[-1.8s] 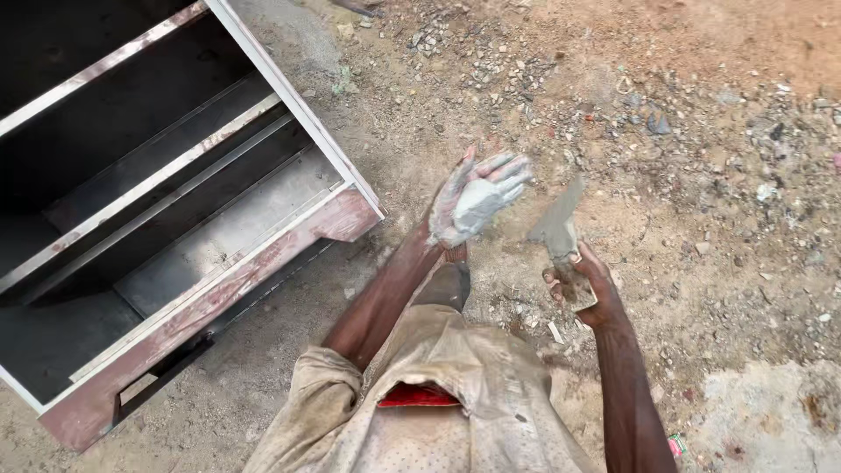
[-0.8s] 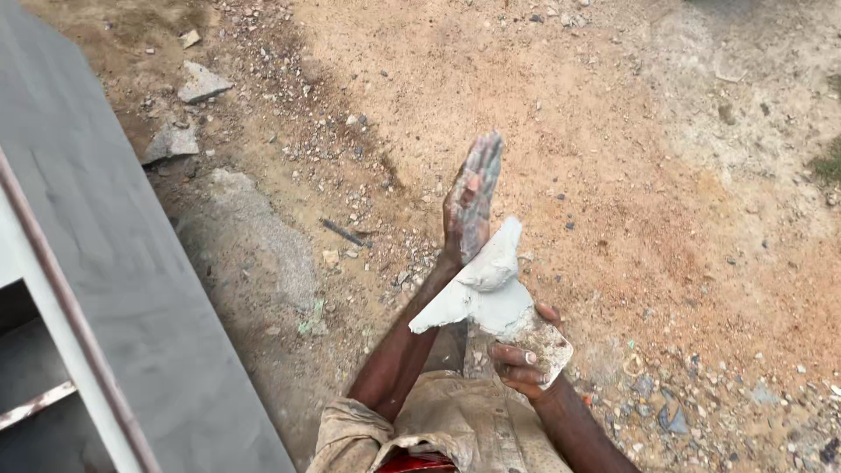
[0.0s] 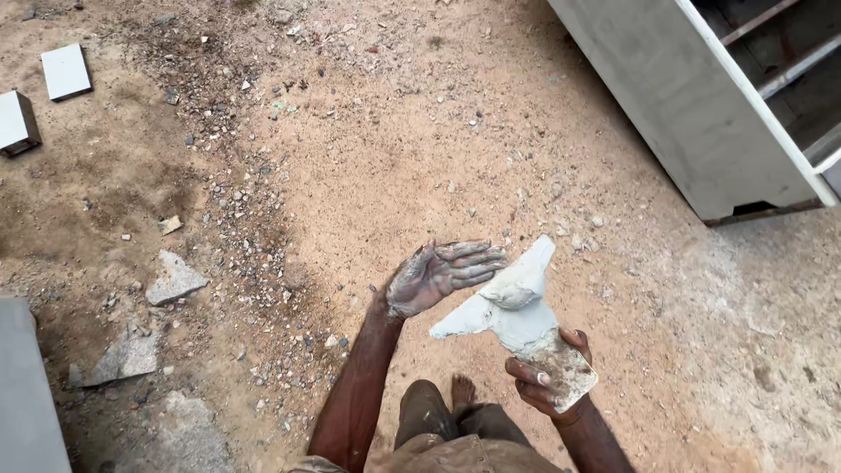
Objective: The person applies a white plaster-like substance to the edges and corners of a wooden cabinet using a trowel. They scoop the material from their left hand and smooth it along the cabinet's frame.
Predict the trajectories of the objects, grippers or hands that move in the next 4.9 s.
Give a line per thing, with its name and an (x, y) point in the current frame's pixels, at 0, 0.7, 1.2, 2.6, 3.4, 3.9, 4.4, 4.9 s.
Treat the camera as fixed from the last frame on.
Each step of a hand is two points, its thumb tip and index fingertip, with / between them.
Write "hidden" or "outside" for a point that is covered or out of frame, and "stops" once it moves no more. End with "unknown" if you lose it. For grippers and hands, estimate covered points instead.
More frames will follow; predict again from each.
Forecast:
wide putty scraper: (526, 326) (453, 54) outside outside outside outside outside outside
lump of white putty: (514, 288) (419, 34) outside hidden outside outside outside outside
left hand: (428, 237)/(486, 244) (390, 4)/(425, 5) outside outside outside outside outside outside
right hand: (571, 330)/(522, 320) (456, 91)/(458, 54) outside outside outside outside outside outside

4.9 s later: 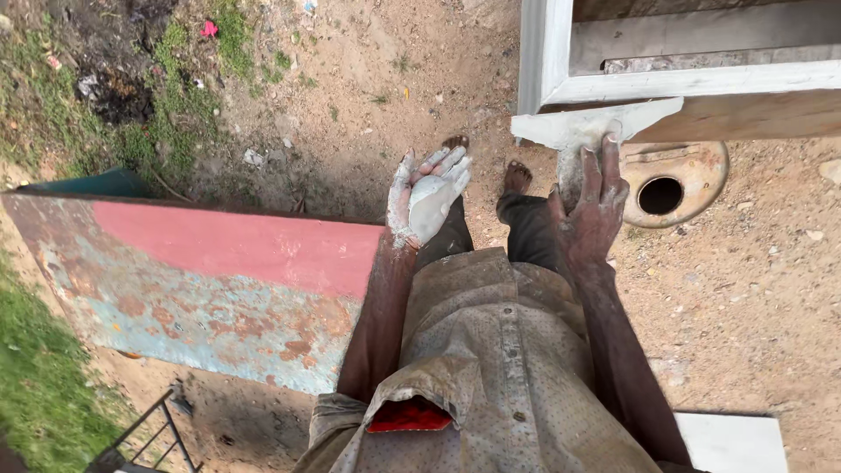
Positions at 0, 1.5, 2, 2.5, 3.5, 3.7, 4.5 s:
wide putty scraper: (587, 139) (625, 165) (614, 143) (595, 190) (621, 186) (625, 156) (645, 171)
lump of white putty: (430, 202) (423, 174) (411, 170) (418, 170) stops
left hand: (405, 155)/(445, 151) (419, 120)/(459, 131) (404, 118)/(442, 125) (412, 114)/(451, 124) stops
right hand: (556, 195)/(587, 151) (594, 227)/(627, 179) (588, 205)/(621, 147) (577, 239)/(603, 193) (585, 243)/(617, 200) (598, 224)/(629, 172) (614, 234)/(647, 188)

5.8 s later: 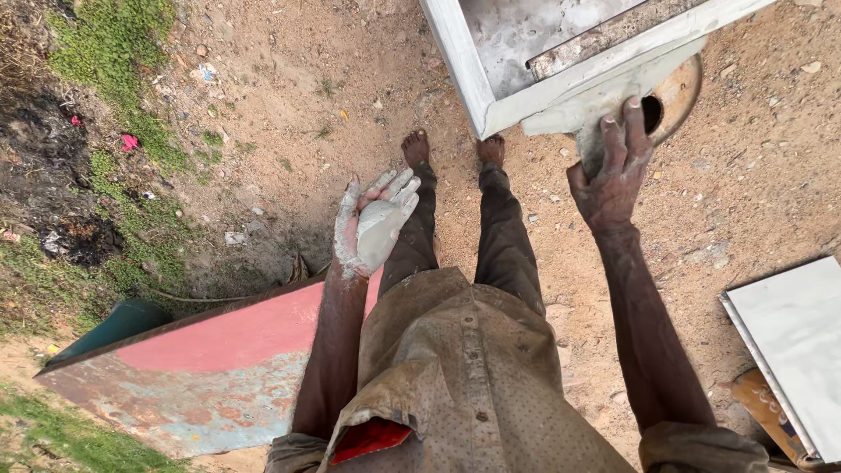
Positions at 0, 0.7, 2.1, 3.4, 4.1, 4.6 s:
wide putty scraper: (605, 109) (594, 148) (601, 112) (719, 97) (504, 228) (532, 248)
lump of white putty: (377, 230) (391, 223) (398, 221) (371, 225) (491, 181) (482, 203)
left hand: (351, 181)/(394, 172) (368, 173)/(411, 166) (369, 171)/(416, 162) (335, 174)/(382, 156) (440, 134)/(515, 101) (584, 108)/(587, 99)
right hand: (586, 164)/(604, 121) (602, 196)/(609, 141) (608, 194)/(617, 132) (724, 133)/(700, 89) (512, 302)/(520, 250) (548, 307)/(541, 248)

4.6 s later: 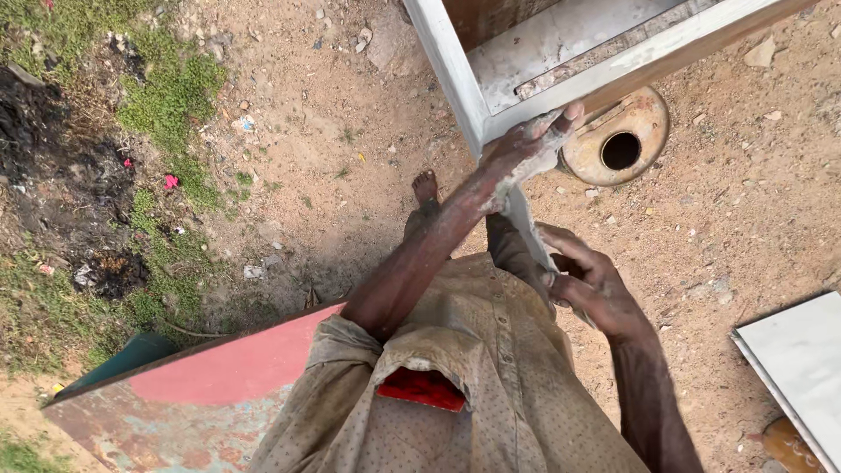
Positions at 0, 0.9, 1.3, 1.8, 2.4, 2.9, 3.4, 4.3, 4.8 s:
wide putty scraper: (530, 236) (596, 135) (630, 90) (631, 91) (686, 103) (645, 131) (652, 116) (671, 96) (669, 77)
lump of white putty: (484, 194) (474, 227) (481, 222) (461, 228) (466, 229) (480, 231) (484, 223) (472, 219) (475, 218)
left hand: (562, 112)/(567, 117) (466, 169)/(506, 173) (473, 166)/(513, 167) (449, 174)/(494, 173) (456, 171)/(500, 170) (472, 174)/(515, 176) (474, 165)/(516, 168) (459, 167)/(504, 167) (461, 164)/(507, 163)
right hand: (547, 287)/(537, 238) (597, 186)/(605, 141) (634, 168)/(641, 103) (636, 165)/(641, 105) (672, 170)/(693, 118) (640, 179)/(653, 134) (651, 170)/(667, 117) (683, 180)/(684, 124) (674, 154)/(680, 91)

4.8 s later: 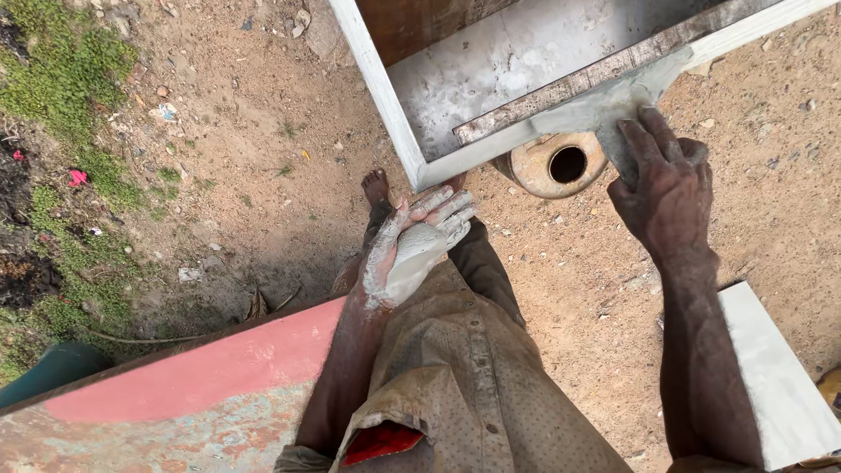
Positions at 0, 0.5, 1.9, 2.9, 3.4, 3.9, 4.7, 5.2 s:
wide putty scraper: (615, 108) (579, 199) (681, 93) (672, 87) (629, 188) (814, 61) (763, 110) (652, 90)
lump of white putty: (417, 256) (426, 258) (497, 246) (491, 243) (492, 243) (479, 246) (485, 252) (519, 275)
left hand: (400, 200)/(451, 194) (416, 199)/(467, 197) (487, 183)/(530, 183) (478, 187)/(515, 175) (482, 189)/(504, 176) (467, 187)/(512, 179) (467, 193)/(508, 196) (506, 223)/(534, 208)
right hand: (616, 185)/(625, 124) (589, 244)/(587, 202) (663, 173)/(688, 120) (675, 171)/(686, 111) (636, 227)/(636, 178) (811, 92)/(799, 59) (722, 171)/(776, 130) (633, 136)/(661, 101)

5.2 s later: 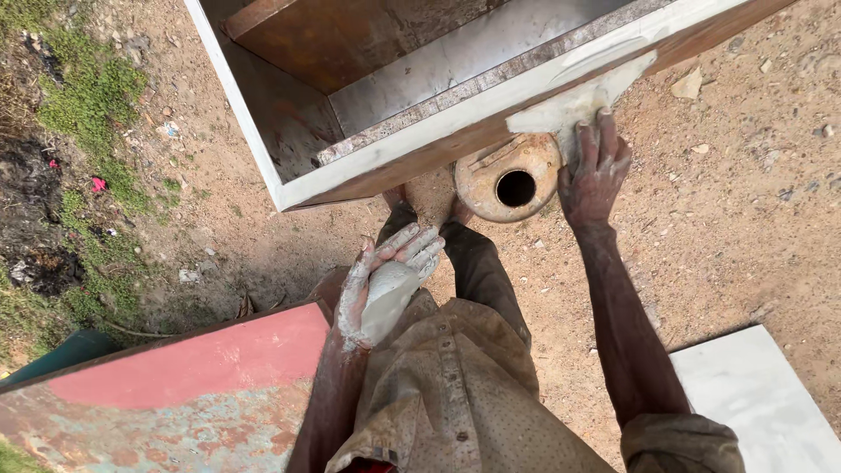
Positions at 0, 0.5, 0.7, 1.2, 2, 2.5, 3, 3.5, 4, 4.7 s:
wide putty scraper: (578, 112) (601, 100) (627, 114) (620, 79) (616, 85) (593, 181) (668, 67) (668, 69) (688, 79) (669, 63)
lump of white putty: (388, 294) (410, 264) (414, 254) (404, 250) (413, 243) (418, 241) (422, 250) (451, 257) (459, 227) (466, 224)
left hand: (367, 242)/(418, 228) (395, 209)/(448, 204) (393, 189)/(443, 191) (387, 192)/(442, 185) (395, 184)/(453, 179) (403, 177)/(460, 177) (411, 191)/(459, 193) (442, 195)/(490, 197) (456, 166)/(508, 168) (454, 160)/(510, 163)
right hand: (567, 158)/(583, 123) (595, 175)/(606, 122) (616, 177)/(625, 129) (625, 163)/(631, 95) (616, 168)/(627, 102) (607, 231)/(608, 190) (649, 132)/(672, 86) (662, 144)/(679, 89) (686, 168)/(701, 110) (665, 149)/(679, 80)

